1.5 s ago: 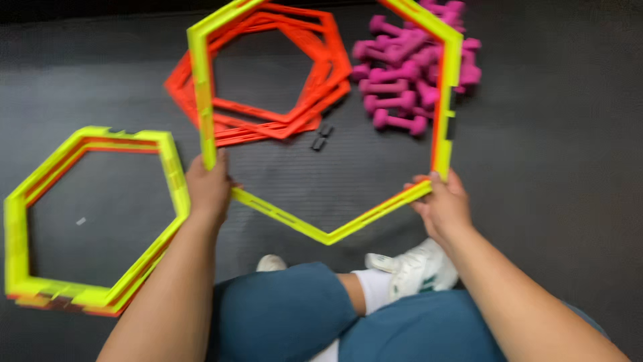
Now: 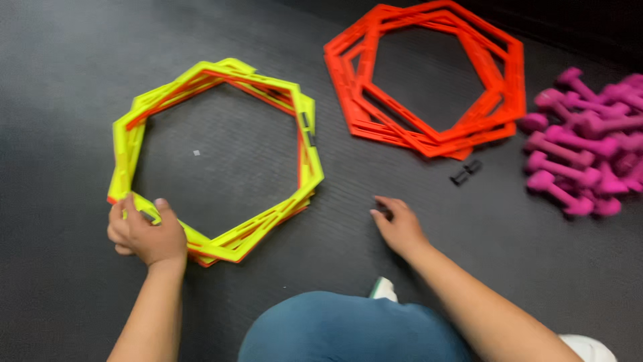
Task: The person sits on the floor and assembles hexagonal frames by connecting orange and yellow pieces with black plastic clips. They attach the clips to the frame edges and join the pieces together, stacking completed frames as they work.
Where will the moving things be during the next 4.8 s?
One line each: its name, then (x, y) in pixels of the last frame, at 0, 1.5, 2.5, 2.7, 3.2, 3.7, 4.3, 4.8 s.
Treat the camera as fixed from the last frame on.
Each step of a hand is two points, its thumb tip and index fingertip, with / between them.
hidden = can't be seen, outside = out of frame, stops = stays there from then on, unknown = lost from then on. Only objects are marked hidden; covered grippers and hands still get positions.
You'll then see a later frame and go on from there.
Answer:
orange hexagon ring: (427, 78) (437, 84) (504, 210) (475, 219) (474, 204) (460, 222) (465, 227) (461, 222)
orange hexagon ring: hidden (422, 85) (481, 203) (454, 211) (445, 205) (438, 213) stops
black plastic clip: (385, 213) (474, 173) outside (606, 301) (588, 277) (579, 277) (560, 286) (559, 286)
left hand: (161, 204)/(135, 196) (435, 163)/(433, 137) (536, 318)/(506, 295) (502, 328)/(473, 309) (522, 304)/(499, 286) (554, 339)/(520, 311) (543, 343)/(525, 311) (541, 348)/(523, 316)
right hand: (374, 212)/(375, 198) (466, 190)/(482, 179) (635, 292)/(617, 279) (596, 297)/(582, 287) (586, 273)/(565, 264) (577, 275)/(562, 261) (559, 279)/(562, 265) (557, 281)/(574, 258)

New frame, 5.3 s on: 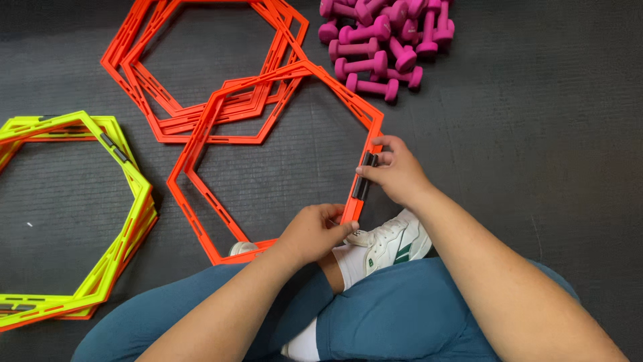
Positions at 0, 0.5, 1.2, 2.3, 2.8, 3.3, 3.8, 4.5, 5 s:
orange hexagon ring: (275, 163) (273, 159) (268, 154) (277, 155) (272, 159) (270, 161) (265, 160) (261, 153) (197, 63)
black plastic clip: (365, 176) (354, 186) (361, 193) (361, 189) (364, 176) (366, 174) (356, 172) (351, 165) (340, 141)
left hand: (356, 229)/(348, 215) (351, 201)/(352, 202) (356, 203)/(354, 204) (355, 213)/(357, 223) (356, 217)/(358, 220) (355, 216)/(355, 218) (350, 211)/(350, 210) (350, 205)/(348, 202) (326, 170)/(320, 149)
right hand: (359, 172)/(374, 142) (345, 172)/(352, 166) (360, 145)/(357, 169) (363, 155)/(359, 177) (352, 154)/(355, 179) (357, 155)/(356, 179) (356, 175)/(360, 168) (345, 161)/(346, 157) (331, 149)/(342, 135)

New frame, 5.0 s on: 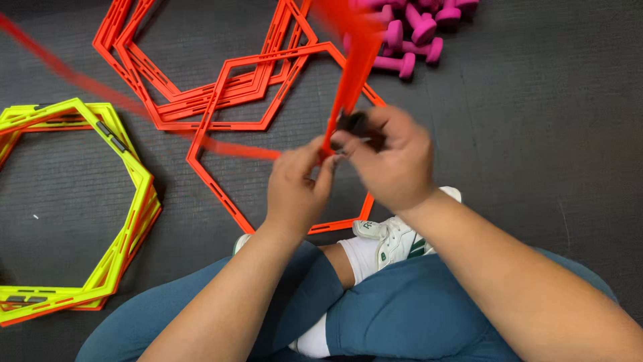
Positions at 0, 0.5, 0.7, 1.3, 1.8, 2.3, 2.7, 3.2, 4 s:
orange hexagon ring: (181, 40) (266, 121) (269, 121) (242, 131) (239, 131) (218, 109) (231, 121) (251, 132) (262, 130)
orange hexagon ring: (295, 141) (295, 141) (295, 141) (295, 141) (290, 144) (318, 86) (542, 83) (435, 132) (451, 148)
black plastic clip: (349, 128) (358, 131) (357, 134) (334, 137) (330, 134) (306, 108) (318, 117) (345, 131) (365, 148)
left hand: (333, 160)/(326, 137) (389, 255)/(386, 235) (355, 173)/(342, 156) (336, 168)/(330, 158) (325, 159)/(327, 158) (308, 141)/(313, 139) (314, 146)/(317, 139) (343, 160)/(343, 149) (365, 175)/(360, 168)
right hand: (338, 137)/(351, 121) (363, 139)/(356, 129) (354, 148)/(347, 137) (372, 170)/(405, 147) (371, 170)/(389, 156) (428, 76)/(424, 92) (571, 117)/(537, 102) (355, 114)/(350, 121) (381, 85)/(372, 112)

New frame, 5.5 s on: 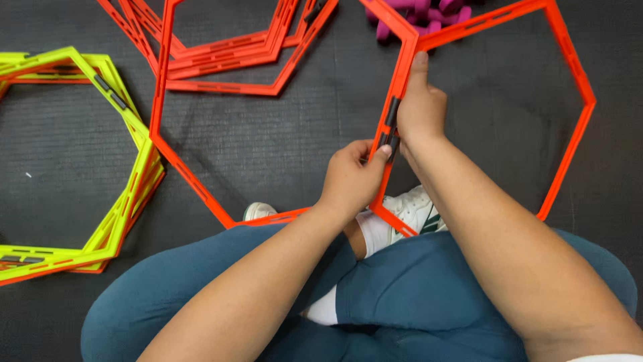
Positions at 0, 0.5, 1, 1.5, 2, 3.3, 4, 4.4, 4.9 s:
orange hexagon ring: (278, 93) (287, 99) (294, 109) (287, 91) (281, 88) (304, 94) (301, 98) (310, 95) (308, 100)
orange hexagon ring: (480, 126) (471, 128) (482, 121) (493, 120) (493, 121) (494, 124) (492, 127) (498, 128) (497, 129)
black plastic clip: (390, 129) (391, 130) (389, 121) (396, 119) (393, 122) (402, 126) (402, 129) (402, 128) (403, 140)
left hand: (385, 148)/(388, 152) (385, 149)/(391, 154) (387, 136)/(384, 128) (414, 123)/(402, 110) (400, 130)/(391, 135) (414, 141)/(403, 136) (406, 131)/(405, 140) (410, 131)/(403, 136) (413, 75)/(411, 93)
right hand: (422, 53)/(412, 99) (428, 57)/(396, 99) (386, 97)/(389, 102) (396, 98)/(401, 101) (399, 94)/(399, 98) (429, 57)/(420, 101) (428, 63)/(420, 100) (432, 61)/(419, 96) (432, 63)/(409, 97)

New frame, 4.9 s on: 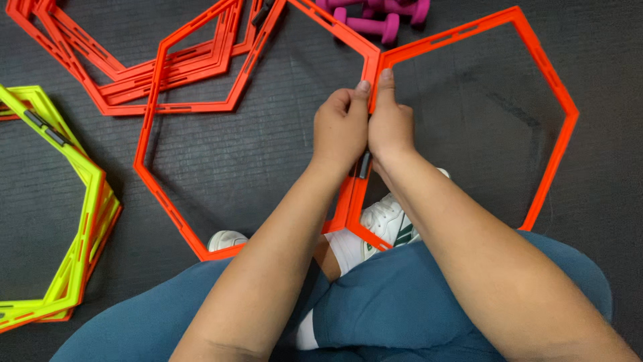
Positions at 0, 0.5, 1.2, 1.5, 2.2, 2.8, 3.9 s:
orange hexagon ring: (256, 121) (255, 120) (249, 123) stops
black plastic clip: (365, 153) (367, 147) (358, 143) (358, 141) (364, 138) stops
left hand: (365, 83)/(368, 101) (366, 87)/(367, 114) (357, 89)/(357, 105) (349, 166)/(346, 174) (367, 163)/(362, 162) (370, 158)/(369, 157) (371, 157)/(362, 151)
right hand: (382, 70)/(367, 104) (386, 71)/(391, 117) (375, 96)/(368, 111) (368, 134)/(357, 148) (360, 131)/(359, 150) (364, 108)/(364, 118) (361, 111)/(367, 115)

